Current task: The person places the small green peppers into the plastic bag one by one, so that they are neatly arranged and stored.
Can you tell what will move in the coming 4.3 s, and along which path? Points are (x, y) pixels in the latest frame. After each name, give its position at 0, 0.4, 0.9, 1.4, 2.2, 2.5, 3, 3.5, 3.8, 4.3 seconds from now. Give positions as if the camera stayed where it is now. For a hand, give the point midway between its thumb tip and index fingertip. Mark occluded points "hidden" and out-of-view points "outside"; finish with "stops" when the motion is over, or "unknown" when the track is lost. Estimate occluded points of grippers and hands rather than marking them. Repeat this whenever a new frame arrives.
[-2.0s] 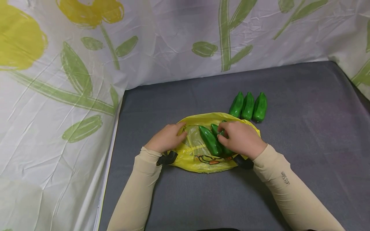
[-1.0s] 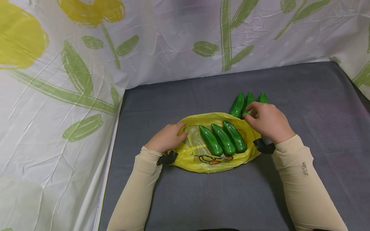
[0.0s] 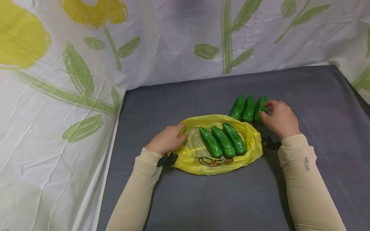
small green pepper: (261, 109) (260, 109) (262, 109) (262, 111) (263, 111) (262, 109) (257, 108) (248, 112) (243, 114) (228, 120)
right hand: (258, 110) (258, 107) (259, 108) (259, 111) (259, 110) (258, 109) (253, 109) (244, 113) (238, 114) (224, 120)

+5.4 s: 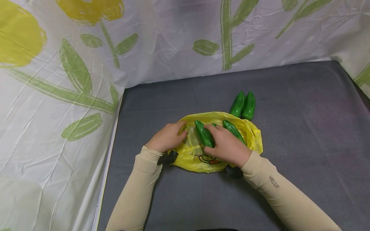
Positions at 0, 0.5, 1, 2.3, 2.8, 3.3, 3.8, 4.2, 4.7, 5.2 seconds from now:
small green pepper: (205, 135) (203, 138) (200, 141) stops
right hand: (200, 137) (198, 142) (198, 144) (206, 133) (223, 117) (241, 107) (245, 106) (246, 107) (249, 105) (248, 103)

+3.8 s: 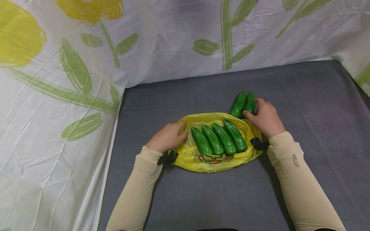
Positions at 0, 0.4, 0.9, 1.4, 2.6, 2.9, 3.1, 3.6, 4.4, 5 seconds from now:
small green pepper: (249, 104) (249, 105) (251, 103) (251, 99) (214, 122) (205, 129) (200, 134) (194, 141) (191, 144) (191, 143)
right hand: (245, 106) (246, 107) (249, 105) (248, 103) (212, 126) (204, 133) (199, 137) (192, 146) (188, 150) (188, 152)

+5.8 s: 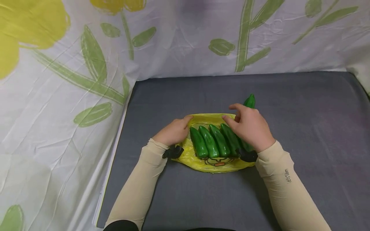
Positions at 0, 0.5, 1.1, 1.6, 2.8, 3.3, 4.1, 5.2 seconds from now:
small green pepper: (249, 103) (249, 103) (249, 107) (248, 106) (228, 106) (213, 117) (195, 136) (189, 143)
right hand: (221, 113) (240, 96) (244, 104) (244, 106) (224, 104) (210, 119) (191, 139) (183, 149)

